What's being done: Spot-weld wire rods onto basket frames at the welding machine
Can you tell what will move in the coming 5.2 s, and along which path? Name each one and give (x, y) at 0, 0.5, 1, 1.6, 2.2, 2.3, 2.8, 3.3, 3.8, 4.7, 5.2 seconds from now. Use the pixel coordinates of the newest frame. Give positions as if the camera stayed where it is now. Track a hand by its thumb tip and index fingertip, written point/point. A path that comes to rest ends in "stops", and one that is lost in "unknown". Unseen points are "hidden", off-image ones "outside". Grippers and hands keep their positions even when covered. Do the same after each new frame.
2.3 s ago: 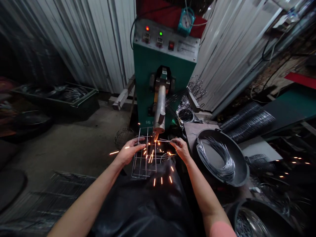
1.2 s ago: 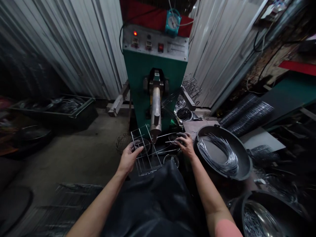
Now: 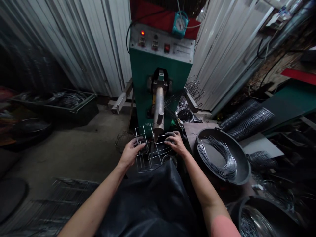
wire basket frame with arched handle: (151, 149) (151, 149) (153, 151) (150, 150) (125, 180) (127, 181) (151, 201) (153, 173) (145, 169) (143, 176) (149, 172)
left hand: (146, 143)/(144, 138) (146, 141)/(144, 136) (146, 141)/(145, 136) (146, 140)/(145, 135) (92, 181)/(93, 169) (87, 186)/(89, 180) (122, 193)/(126, 191) (128, 186)/(130, 177) (133, 180)/(127, 176) (127, 180)/(122, 178) (142, 174)/(137, 172)
right hand: (164, 141)/(164, 142) (164, 139)/(164, 139) (164, 139)/(164, 140) (165, 139)/(165, 140) (191, 160)/(193, 149) (191, 165)/(191, 152) (177, 226)/(173, 224) (168, 188)/(164, 190) (177, 169)/(175, 170) (191, 168)/(185, 159) (165, 166)/(163, 164)

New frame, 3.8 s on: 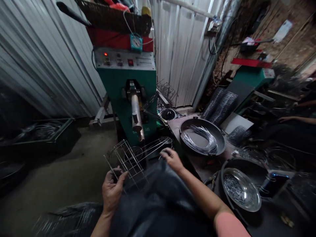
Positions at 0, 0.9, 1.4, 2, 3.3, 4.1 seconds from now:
wire basket frame with arched handle: (135, 161) (134, 167) (140, 164) (139, 154) (141, 152) (139, 149)
left hand: (126, 172)/(121, 172) (121, 173)/(116, 174) (133, 166)/(129, 166) (133, 152)/(130, 154) (134, 146)/(131, 149) (134, 146)/(130, 148)
right hand: (161, 153)/(161, 155) (174, 150)/(168, 146) (153, 156)/(151, 155) (150, 145)/(150, 145) (150, 139)/(148, 138) (149, 142)/(151, 143)

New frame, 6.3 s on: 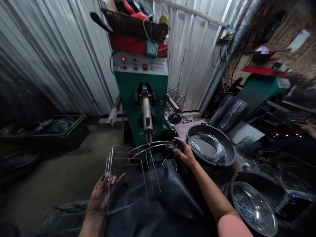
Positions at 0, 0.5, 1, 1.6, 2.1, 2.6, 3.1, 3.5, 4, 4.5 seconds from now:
wire basket frame with arched handle: (137, 172) (129, 212) (150, 212) (154, 203) (154, 196) (155, 194) (156, 193) (157, 194) (159, 185) (156, 191)
left hand: (109, 178)/(109, 178) (87, 188)/(90, 179) (125, 152)/(130, 142) (139, 152)/(143, 148) (138, 149)/(143, 147) (139, 149)/(143, 147) unknown
right hand: (172, 150)/(172, 140) (157, 167)/(157, 166) (154, 143)/(151, 138) (160, 149)/(154, 146) (158, 146)/(154, 144) (158, 145)/(154, 144) (158, 145)/(156, 145) (156, 143)/(157, 146) stops

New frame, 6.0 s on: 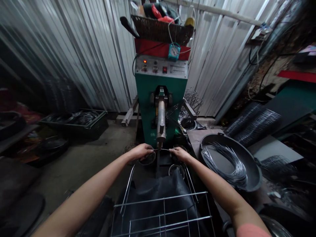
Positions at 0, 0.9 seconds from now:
left hand: (156, 150)/(153, 154) outside

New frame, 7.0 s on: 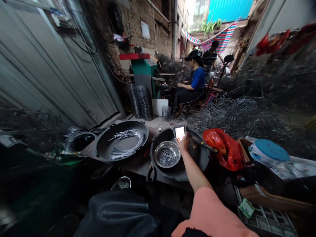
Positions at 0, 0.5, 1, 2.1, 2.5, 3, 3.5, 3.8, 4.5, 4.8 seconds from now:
right hand: (176, 138)/(186, 133) (166, 155)/(166, 154) (164, 154)/(166, 155) outside outside outside outside outside outside outside

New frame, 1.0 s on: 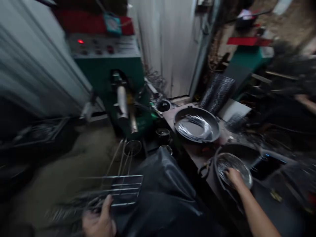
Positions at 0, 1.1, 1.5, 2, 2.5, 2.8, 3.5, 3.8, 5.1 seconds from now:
wire basket frame with arched handle: (116, 184) (118, 183) (120, 169) (120, 164) (118, 159) (119, 158) (114, 158) (112, 156) hidden
short wire rod: hidden hidden (139, 141) (135, 137) (133, 134) (133, 133) hidden hidden hidden
left hand: (110, 195)/(107, 194) (111, 194)/(104, 194) (113, 177)/(107, 177) (112, 170)/(108, 172) (112, 163)/(107, 166) (111, 162)/(107, 164) (111, 160)/(105, 164) (110, 160)/(104, 163) unknown
right hand: (223, 167)/(227, 171) (143, 154)/(147, 158) (139, 140)/(141, 145) (135, 137)/(137, 142) (134, 133)/(135, 137) (132, 132)/(134, 135) (133, 156)/(136, 161) (129, 157)/(132, 163) (221, 168)/(220, 163)

